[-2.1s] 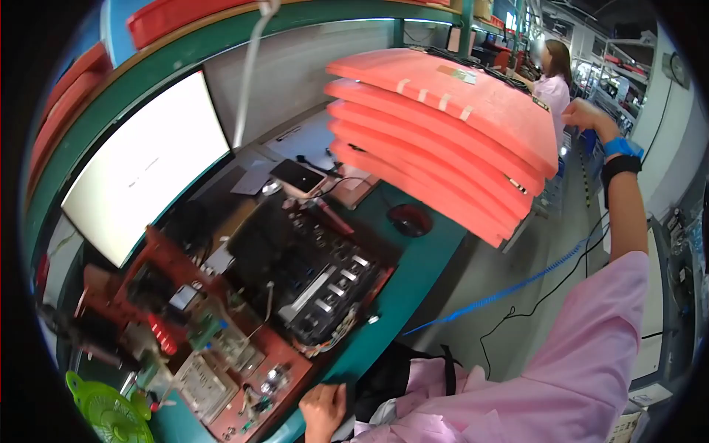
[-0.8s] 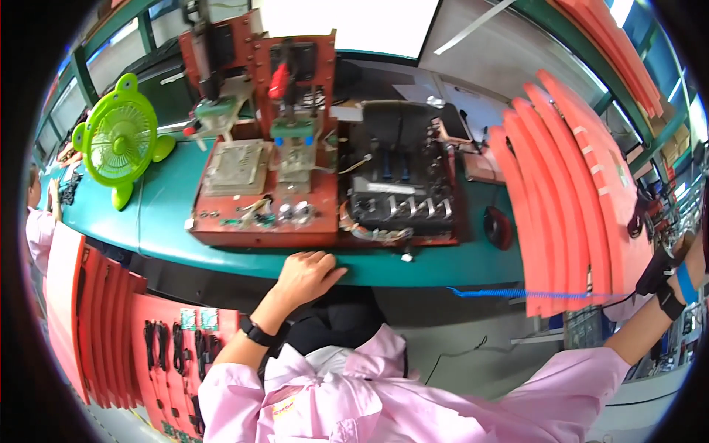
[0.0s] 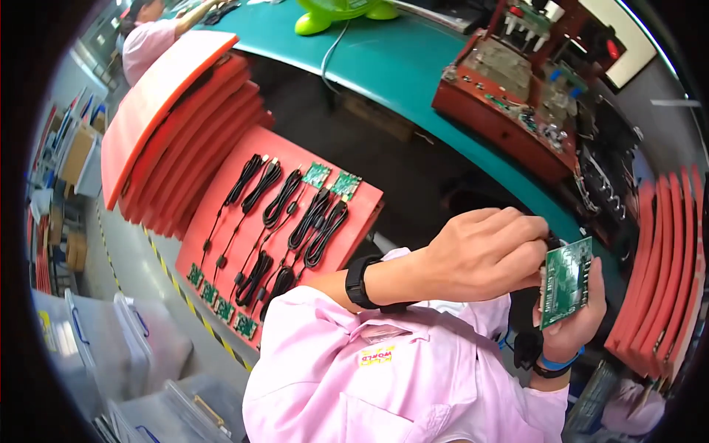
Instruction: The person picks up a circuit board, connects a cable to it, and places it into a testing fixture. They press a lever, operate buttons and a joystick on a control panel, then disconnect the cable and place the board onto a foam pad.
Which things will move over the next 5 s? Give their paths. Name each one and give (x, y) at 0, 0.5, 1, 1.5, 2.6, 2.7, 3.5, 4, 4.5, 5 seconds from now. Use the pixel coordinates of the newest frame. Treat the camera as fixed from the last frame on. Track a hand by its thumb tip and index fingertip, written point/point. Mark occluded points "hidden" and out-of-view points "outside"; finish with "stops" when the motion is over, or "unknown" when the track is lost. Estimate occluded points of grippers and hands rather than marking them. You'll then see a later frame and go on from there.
green circuit board: (566, 282) (593, 112) (492, 28) (507, 36) (517, 34) (514, 35) (517, 43) stops
coiled black USB cable: (551, 244) (498, 204) (497, 119) (503, 90) (497, 101) (494, 106) (476, 168) (483, 179) (398, 142) (407, 141)
left hand: (535, 274)/(546, 246) (556, 114)/(575, 78) (479, 14)/(478, 10) (505, 22)/(504, 21) (500, 37)/(516, 38) (497, 37)/(512, 40) unknown
right hand: (591, 267)/(566, 237) (501, 214)/(481, 214) (499, 116)/(494, 150) (504, 83)/(494, 113) (497, 77)/(480, 109) (495, 80)/(477, 111) (477, 177)/(465, 161) (480, 189)/(475, 185) (416, 186)/(412, 150) (410, 177)/(402, 154)

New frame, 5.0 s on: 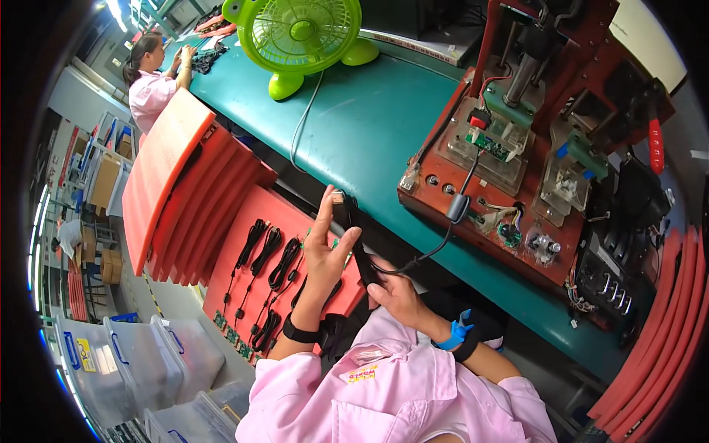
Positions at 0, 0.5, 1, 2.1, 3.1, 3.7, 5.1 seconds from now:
coiled black USB cable: (363, 257) (376, 278) (391, 289) (386, 233) (391, 254) (392, 257) (396, 265)
left hand: (356, 227)/(333, 191) (380, 222)/(375, 202) (390, 215)/(384, 200) (428, 145)/(433, 141) (432, 147)/(424, 141) (426, 148)/(433, 147) (449, 155)/(453, 153)
right hand: (368, 289)/(369, 256) (388, 289)/(385, 290) (401, 311)/(397, 300) (461, 254)/(452, 256) (460, 265)/(452, 263) stops

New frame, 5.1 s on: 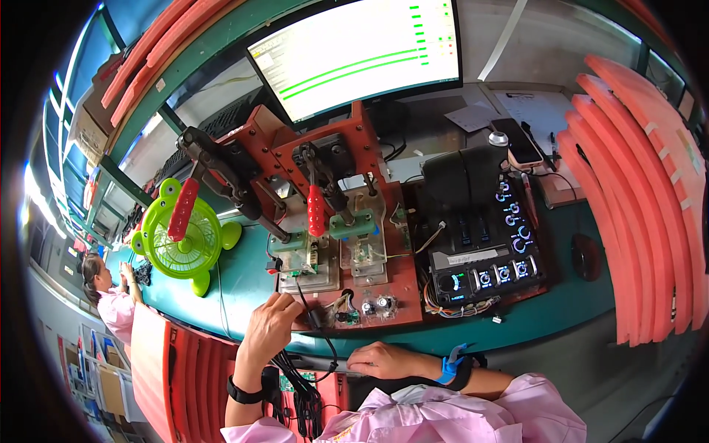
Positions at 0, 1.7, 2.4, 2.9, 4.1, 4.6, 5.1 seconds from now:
green circuit board: (299, 266) (299, 266) (299, 266) (299, 266) (304, 362) (384, 368) (402, 366)
coiled black USB cable: (299, 390) (302, 384) (338, 390) (361, 390) (327, 378) (358, 391) (395, 397)
left hand: (295, 314)/(296, 312) (283, 344)/(273, 355) (275, 361)/(272, 341) (202, 63)/(210, 62) (304, 375)/(291, 355) (374, 398)/(349, 352) (391, 379)/(384, 350)
right hand: (354, 370)/(353, 368) (351, 366)/(349, 364) (342, 385)/(329, 363) (352, 384)/(335, 358) (313, 380)/(306, 366) (383, 393)/(367, 393) (412, 388)/(400, 388)

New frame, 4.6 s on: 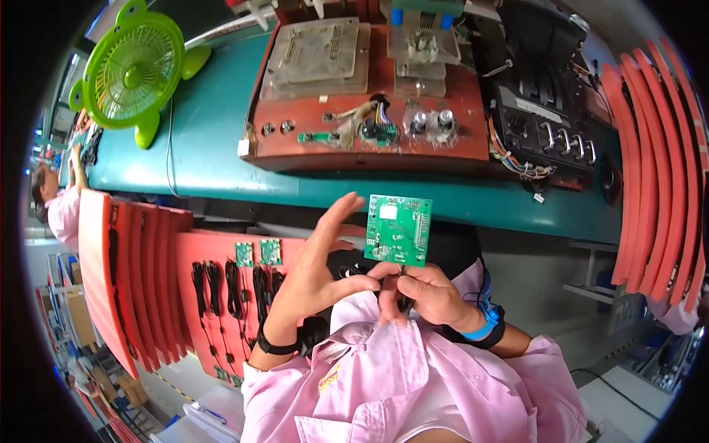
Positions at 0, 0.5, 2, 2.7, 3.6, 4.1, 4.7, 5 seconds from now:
green circuit board: (398, 230) (415, 234) (408, 242) (406, 242) stops
coiled black USB cable: (357, 269) (399, 281) (389, 274) hidden hidden hidden hidden hidden
left hand: (381, 281)/(347, 197) (403, 251)/(395, 203) (389, 243)/(394, 217) (388, 243)/(393, 217) (388, 245)/(394, 222) stops
right hand: (402, 273)/(369, 274) (425, 268)/(406, 267) (419, 263)/(402, 274) (418, 263)/(400, 273) (413, 263)/(397, 272) stops

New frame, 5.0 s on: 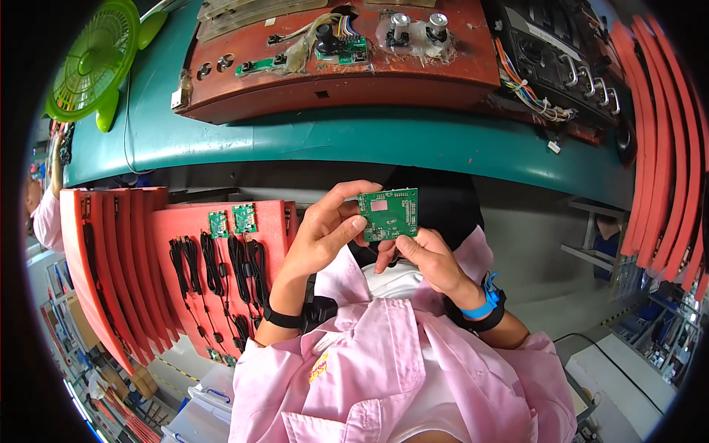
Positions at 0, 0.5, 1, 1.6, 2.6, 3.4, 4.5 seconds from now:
green circuit board: (389, 214) (389, 214) (386, 214) (383, 219) (388, 237) (394, 242) (391, 251)
left hand: (368, 219)/(373, 186) (369, 225)/(373, 190) (367, 222)/(373, 189) (362, 214)/(373, 185) (377, 210)/(393, 194) (398, 214)/(409, 222) (390, 221)/(404, 227)
right hand: (399, 237)/(381, 250) (400, 234)/(379, 245) (400, 234)/(378, 245) (386, 252)/(378, 258) (377, 270)/(361, 261) (376, 265)/(360, 246) (377, 282)/(369, 264)

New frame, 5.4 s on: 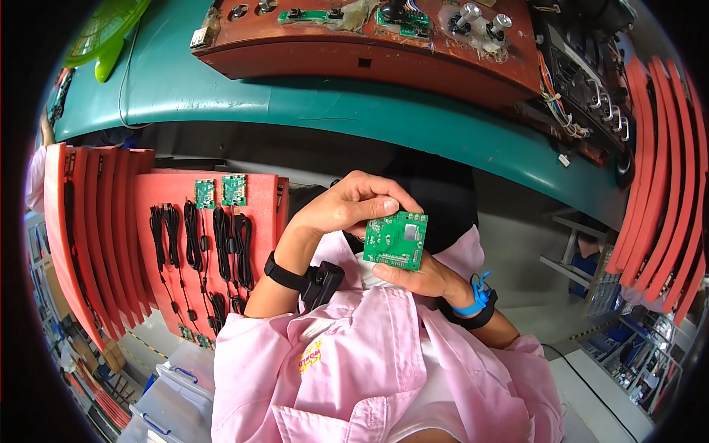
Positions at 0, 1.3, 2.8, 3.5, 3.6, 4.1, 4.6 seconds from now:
green circuit board: (395, 239) (411, 199) stops
left hand: (404, 206)/(416, 215) (388, 192)/(401, 170) (384, 187)/(398, 172) (385, 183)/(399, 170) (384, 182)/(395, 171) (383, 177)/(400, 161) (384, 174)/(400, 162)
right hand: (377, 272)/(360, 233) (441, 204)/(396, 209) (444, 199)/(393, 206) (440, 195)/(396, 200) (440, 194)/(398, 199) stops

